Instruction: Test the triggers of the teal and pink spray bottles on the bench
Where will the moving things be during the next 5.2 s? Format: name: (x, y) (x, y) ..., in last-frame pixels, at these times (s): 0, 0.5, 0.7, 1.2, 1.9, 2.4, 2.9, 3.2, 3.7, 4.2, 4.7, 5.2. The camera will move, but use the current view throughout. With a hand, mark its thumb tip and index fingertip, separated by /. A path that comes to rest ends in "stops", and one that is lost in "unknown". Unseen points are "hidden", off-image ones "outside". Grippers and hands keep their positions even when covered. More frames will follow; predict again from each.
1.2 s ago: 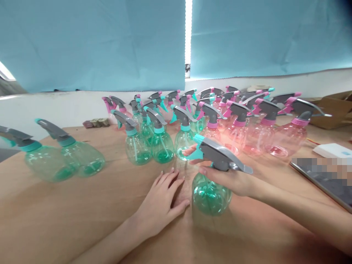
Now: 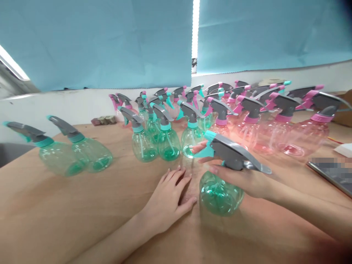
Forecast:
right hand: (206, 169)/(198, 152) (209, 168)/(197, 148) (213, 170)/(209, 161) (214, 170)/(207, 161) (209, 166)/(195, 141) (209, 166)/(197, 145) (210, 167)/(199, 147) (211, 168)/(198, 151) (216, 170)/(209, 166) (217, 171)/(224, 174) (212, 168)/(196, 146) (209, 168)/(198, 147)

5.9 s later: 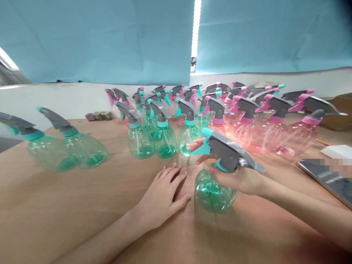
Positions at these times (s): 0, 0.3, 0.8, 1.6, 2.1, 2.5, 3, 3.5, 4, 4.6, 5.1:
teal spray bottle with grey head: (219, 175) (219, 176) (219, 176) (221, 175) (222, 175) (222, 175) (217, 174) (176, 180) (100, 179) (109, 146) (109, 144)
left hand: (190, 196)/(189, 175) (190, 196)/(188, 175) (189, 196)/(188, 175) (189, 195)/(189, 174) (188, 194)/(188, 174) (188, 194)/(188, 174) (190, 201)/(192, 175) (182, 209)/(173, 169) (120, 193)/(103, 168) (115, 160)/(101, 147) (116, 154)/(101, 139)

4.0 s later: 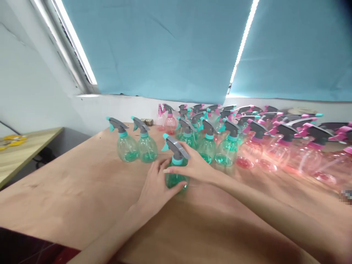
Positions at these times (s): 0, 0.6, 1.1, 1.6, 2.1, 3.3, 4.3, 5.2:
teal spray bottle with grey head: (177, 166) (168, 145) (167, 143) stops
teal spray bottle with grey head: (187, 139) (187, 139) (187, 142) (187, 145) (200, 164) (287, 188) (297, 176) (295, 176)
left hand: (182, 180)/(173, 159) (171, 156)/(161, 144) (171, 152)/(161, 139) (172, 152)/(162, 138) (193, 187)/(186, 165) (290, 218)/(271, 173) (256, 208)/(253, 179) (258, 208)/(253, 182)
right hand: (167, 170)/(169, 145) (188, 147)/(194, 135) (181, 145)/(189, 140) (181, 149)/(190, 142) (195, 172)/(203, 158) (284, 167)/(273, 160) (288, 168)/(288, 162) (278, 165)/(269, 151)

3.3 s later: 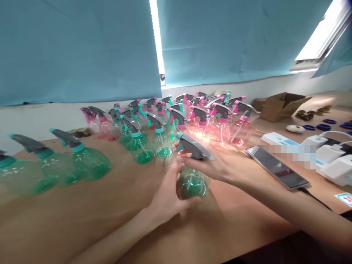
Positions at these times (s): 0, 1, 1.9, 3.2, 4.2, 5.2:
teal spray bottle with grey head: (194, 173) (193, 162) stops
left hand: (201, 198)/(188, 162) (186, 196)/(183, 170) (187, 196)/(184, 173) (185, 193)/(185, 172) (185, 192)/(183, 175) (179, 187)/(177, 171)
right hand: (182, 157)/(177, 152) (188, 156)/(184, 151) (183, 155)/(175, 144) (187, 156)/(173, 147) (187, 156)/(175, 149) (189, 157)/(176, 148)

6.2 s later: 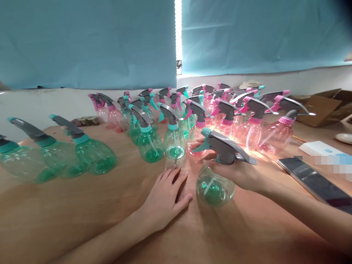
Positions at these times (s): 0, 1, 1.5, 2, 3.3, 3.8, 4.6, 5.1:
right hand: (204, 161)/(192, 143) (206, 160)/(194, 141) (209, 164)/(193, 139) (209, 164)/(191, 142) (212, 163)/(204, 155) (209, 162)/(196, 142) stops

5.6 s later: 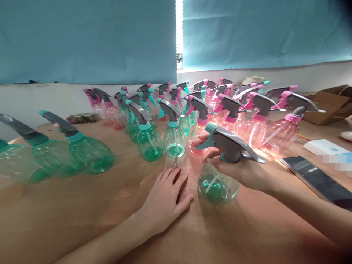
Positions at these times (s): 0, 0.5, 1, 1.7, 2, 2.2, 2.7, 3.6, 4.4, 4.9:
right hand: (212, 163)/(197, 142) (214, 164)/(201, 148) (216, 163)/(210, 156) (210, 161)/(198, 138) (211, 161)/(198, 137) (210, 160)/(197, 137) (210, 160)/(198, 141) (211, 162)/(199, 141) (210, 161)/(198, 146) (207, 160)/(196, 139)

